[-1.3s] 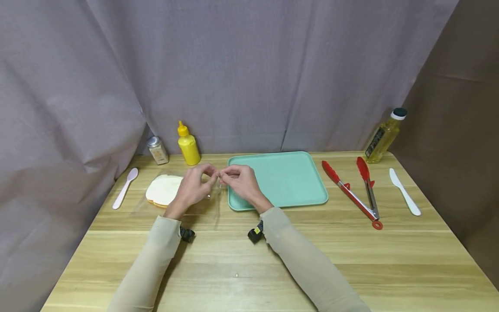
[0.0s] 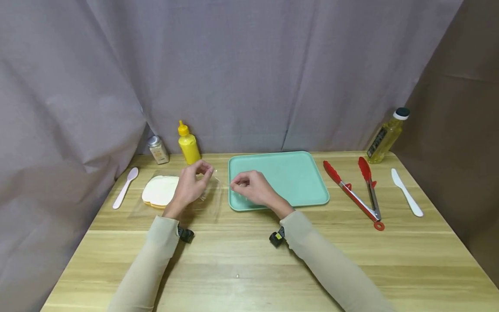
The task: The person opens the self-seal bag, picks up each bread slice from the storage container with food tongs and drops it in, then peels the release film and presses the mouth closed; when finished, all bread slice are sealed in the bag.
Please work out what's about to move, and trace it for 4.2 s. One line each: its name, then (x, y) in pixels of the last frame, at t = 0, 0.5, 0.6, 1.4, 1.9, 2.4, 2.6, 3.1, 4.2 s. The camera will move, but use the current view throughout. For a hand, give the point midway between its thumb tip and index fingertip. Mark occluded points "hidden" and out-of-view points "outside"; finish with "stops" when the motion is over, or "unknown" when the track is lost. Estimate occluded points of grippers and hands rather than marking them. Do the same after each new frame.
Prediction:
clear self-seal bag with bread slices: (171, 193) (172, 193) (172, 193) (171, 194) (172, 195) (176, 194) (176, 194) (176, 194) (185, 192)
thin clear release film strip: (221, 199) (225, 196) (227, 198) (254, 214) (280, 221) (289, 221) stops
left hand: (221, 169) (222, 170) (222, 170) (220, 170) (221, 171) (220, 163) (217, 159) (212, 166) (213, 162)
right hand: (240, 186) (251, 195) (254, 197) (289, 216) (320, 217) (325, 200) (296, 206) (224, 225) (215, 210)

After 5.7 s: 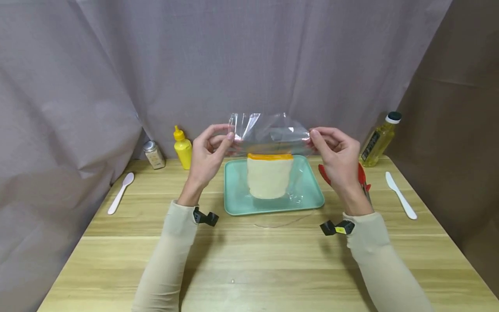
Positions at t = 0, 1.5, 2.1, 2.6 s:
left hand: (242, 134) (242, 142) (246, 146) (237, 139)
right hand: (318, 134) (327, 141) (322, 143) (320, 142)

